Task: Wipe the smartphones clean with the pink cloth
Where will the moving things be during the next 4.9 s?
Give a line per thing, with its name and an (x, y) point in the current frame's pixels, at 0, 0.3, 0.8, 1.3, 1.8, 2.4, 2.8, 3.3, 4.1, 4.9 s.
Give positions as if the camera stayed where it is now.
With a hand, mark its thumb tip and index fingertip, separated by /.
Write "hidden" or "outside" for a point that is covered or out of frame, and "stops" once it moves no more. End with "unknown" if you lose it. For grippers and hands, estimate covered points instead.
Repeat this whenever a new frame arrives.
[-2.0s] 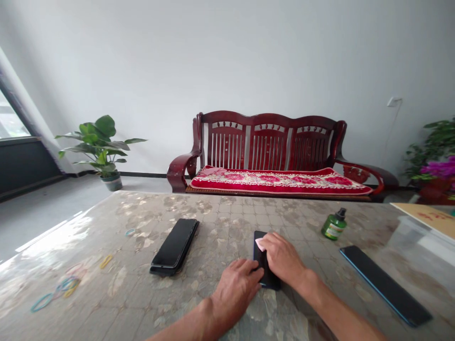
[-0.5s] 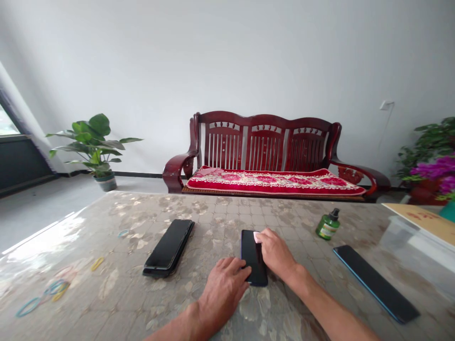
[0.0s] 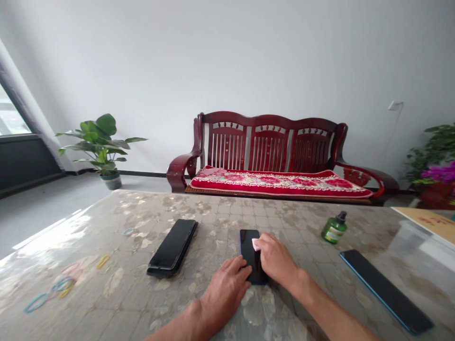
small pink cloth: (256, 243) (252, 233) (248, 230) (244, 230) (251, 239) (255, 249) (245, 232) (249, 241) (249, 239) (251, 249)
left hand: (246, 283)/(253, 275) (246, 282)/(254, 273) (246, 281)/(253, 276) (246, 281)/(253, 276) (246, 280)/(252, 276) (247, 278)/(253, 275) (246, 276)/(252, 272) (245, 272)/(251, 271) (246, 273)/(251, 271) (241, 265)/(248, 261)
right hand: (264, 246)/(254, 249) (259, 237)/(252, 239) (253, 234)/(247, 236) (249, 234)/(243, 237) (256, 243)/(248, 246) (263, 253)/(253, 254) (250, 236)/(245, 241) (256, 246)/(248, 249) (255, 243)/(248, 246) (259, 252)/(249, 253)

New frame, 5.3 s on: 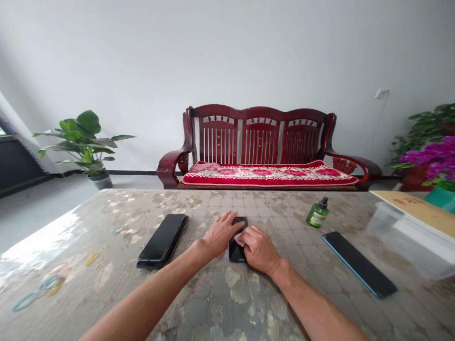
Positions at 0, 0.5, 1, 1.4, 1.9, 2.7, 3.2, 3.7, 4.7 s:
small pink cloth: (239, 239) (240, 240) (250, 233) (237, 243) (243, 235) (242, 233) (237, 238) (242, 238) (250, 233)
left hand: (227, 235)/(244, 225) (230, 238)/(244, 226) (225, 254)/(222, 237) (223, 258)/(224, 237) stops
right hand: (245, 241)/(238, 245) (248, 242)/(241, 246) (255, 234)/(248, 239) (246, 245)/(237, 247) (251, 239)/(241, 241) (250, 235)/(240, 237) (246, 241)/(237, 244) (251, 242)/(243, 245) (257, 238)/(250, 242)

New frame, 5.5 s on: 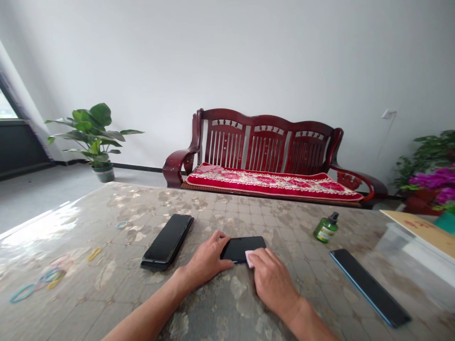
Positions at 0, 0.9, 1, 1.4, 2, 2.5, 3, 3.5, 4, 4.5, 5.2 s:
small pink cloth: (250, 258) (252, 249) (246, 253) (253, 246) (248, 250) (250, 254) (251, 256) (257, 254) (262, 250) (265, 237) (269, 237)
left hand: (229, 263)/(233, 242) (231, 266)/(233, 244) (231, 267)/(233, 246) (235, 273)/(236, 249) (235, 273)/(235, 248) (236, 272)/(235, 248) (236, 271)/(235, 248) (236, 269)/(235, 249) (237, 266)/(234, 249) (236, 249)/(230, 250) (235, 261)/(234, 258)
right hand: (259, 265)/(247, 263) (261, 255)/(249, 254) (256, 257)/(244, 256) (261, 251)/(250, 250) (258, 255)/(246, 256) (262, 258)/(249, 259) (262, 259)/(249, 258) (267, 260)/(253, 257) (271, 256)/(257, 250) (274, 245)/(259, 234) (277, 242)/(267, 234)

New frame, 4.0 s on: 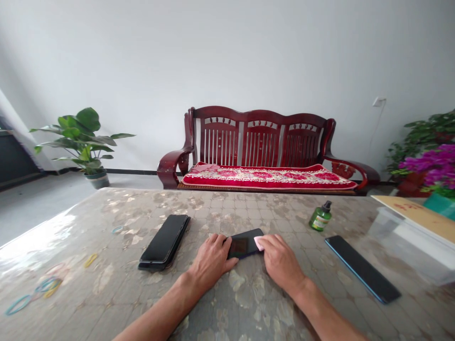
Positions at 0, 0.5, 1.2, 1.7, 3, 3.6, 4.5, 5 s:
small pink cloth: (259, 242) (260, 230) (266, 230) (265, 229) (256, 241) (251, 229) (245, 232) (242, 226)
left hand: (235, 260)/(231, 244) (233, 244)/(227, 245) (233, 255)/(232, 253) (239, 260)/(239, 257) (247, 270)/(245, 275) stops
right hand: (268, 248)/(254, 243) (269, 237)/(255, 228) (273, 234)/(263, 227) (269, 231)/(262, 227) (263, 246)/(252, 243) (257, 232)/(249, 234) (249, 234)/(243, 237) (244, 229)/(240, 232)

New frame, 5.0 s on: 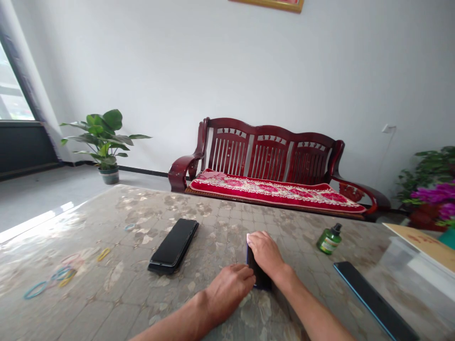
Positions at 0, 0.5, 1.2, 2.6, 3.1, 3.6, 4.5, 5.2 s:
small pink cloth: (249, 239) (250, 236) (256, 246) (256, 252) (250, 248) (249, 246) (251, 234) (266, 255)
right hand: (251, 241)/(246, 245) (252, 239)/(248, 243) (259, 248)/(252, 248) (258, 254)/(253, 257) (252, 250)/(249, 255) (251, 248)/(249, 253) (252, 236)/(251, 242) (267, 257)/(264, 262)

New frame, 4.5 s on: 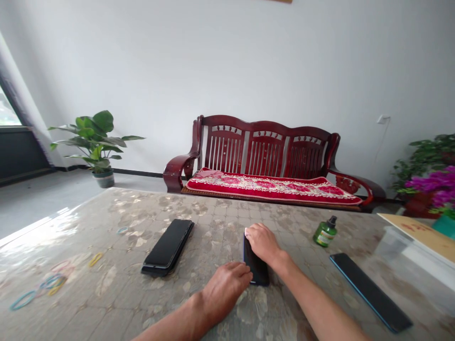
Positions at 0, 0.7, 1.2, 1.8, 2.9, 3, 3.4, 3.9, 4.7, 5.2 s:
black smartphone with blue-purple edge: (255, 258) (254, 257) (253, 255) (253, 255) (251, 256) (251, 256) (250, 259) (246, 250) (258, 265) (255, 265)
small pink cloth: (247, 231) (262, 251) (258, 249) (247, 256) (247, 260) (247, 259) (247, 260) (256, 251) (259, 241) (248, 244)
left hand: (248, 283)/(251, 286) (248, 282)/(252, 285) (248, 280)/(251, 285) (249, 278)/(250, 286) (240, 243)/(260, 238) (240, 244)/(261, 239) (240, 248)/(259, 240) (229, 260)/(234, 242) (247, 287)/(248, 282) (250, 297)/(255, 287)
right hand: (248, 234)/(247, 239) (263, 253)/(260, 258) (261, 251)/(256, 256) (250, 257)/(247, 265) (250, 264)/(244, 264) (250, 264)/(245, 264) (251, 264)/(244, 265) (258, 255)/(252, 254) (261, 244)/(254, 240) (252, 247)/(244, 243)

